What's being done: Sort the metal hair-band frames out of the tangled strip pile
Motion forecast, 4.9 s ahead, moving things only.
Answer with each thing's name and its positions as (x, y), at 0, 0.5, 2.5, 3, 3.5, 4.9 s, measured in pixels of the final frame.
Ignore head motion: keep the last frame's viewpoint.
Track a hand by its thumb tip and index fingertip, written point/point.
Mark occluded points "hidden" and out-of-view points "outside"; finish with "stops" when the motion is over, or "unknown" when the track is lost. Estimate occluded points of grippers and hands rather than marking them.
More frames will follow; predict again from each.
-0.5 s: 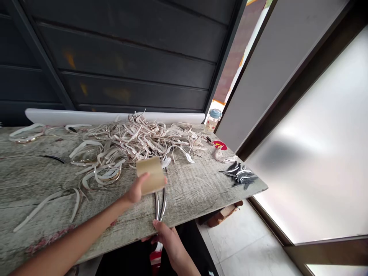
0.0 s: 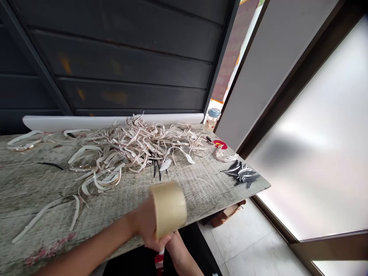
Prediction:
roll of clear packing tape: (168, 208) (128, 183) (134, 179) (143, 173) (155, 184) (131, 173)
left hand: (163, 236)/(174, 222) (142, 196)/(153, 178) (146, 189)/(155, 178) (135, 165)/(149, 164) (160, 193)/(164, 193) (122, 158)/(134, 155)
right hand: (158, 224)/(155, 225) (157, 223)/(154, 225) (157, 228)/(144, 250) (157, 228)/(144, 249) (156, 227)/(143, 244) (228, 165)/(219, 171)

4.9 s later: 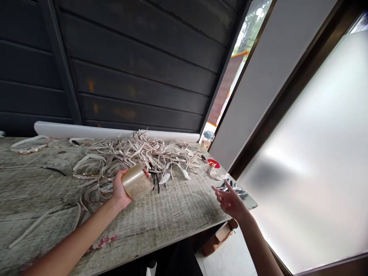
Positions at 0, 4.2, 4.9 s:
roll of clear packing tape: (136, 182) (153, 186) (149, 188)
left hand: (130, 168)/(141, 166) (152, 183)/(163, 187) (152, 185)/(160, 189)
right hand: (221, 182)/(213, 187) (160, 235)/(147, 251) (162, 236)/(146, 265)

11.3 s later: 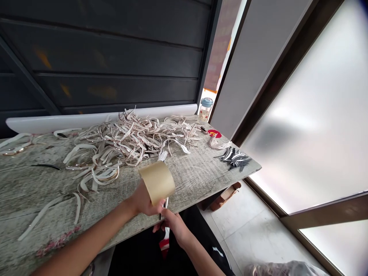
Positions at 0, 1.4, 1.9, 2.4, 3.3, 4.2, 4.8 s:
roll of clear packing tape: (157, 182) (138, 169) (138, 169) stops
third pair of curved metallic strips: hidden hidden hidden hidden (164, 155) (182, 172) (184, 172)
left hand: (162, 197)/(164, 191) (133, 160)/(146, 157) (135, 160)/(147, 160) (138, 162)/(151, 162) (138, 163)/(152, 168) (140, 162)/(153, 166) (141, 163)/(153, 164)
right hand: (160, 206)/(155, 219) (231, 149)/(237, 161) (187, 170)/(177, 174) (161, 152)/(155, 149) (170, 155)/(169, 156) (187, 174)/(185, 172) (189, 175)/(187, 174)

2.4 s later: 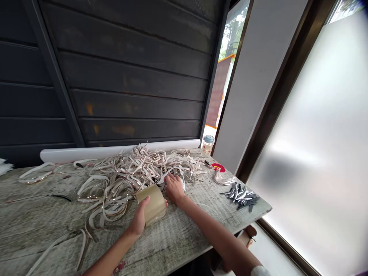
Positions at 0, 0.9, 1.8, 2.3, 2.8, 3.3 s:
third pair of curved metallic strips: hidden (172, 188) (191, 208) (193, 209) (176, 243) (179, 245)
right hand: (169, 184)/(164, 182) (178, 188)/(177, 189) (196, 211)/(194, 208) (198, 213)/(195, 211) (180, 239)/(177, 238) (185, 248)/(183, 245)

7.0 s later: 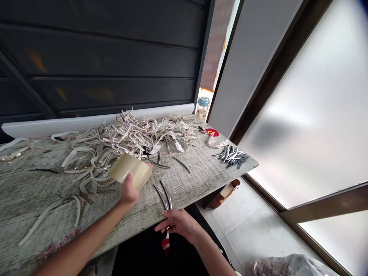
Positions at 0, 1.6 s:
roll of clear packing tape: (131, 172) (167, 188)
left hand: (135, 173)/(147, 165) (169, 210)/(170, 202)

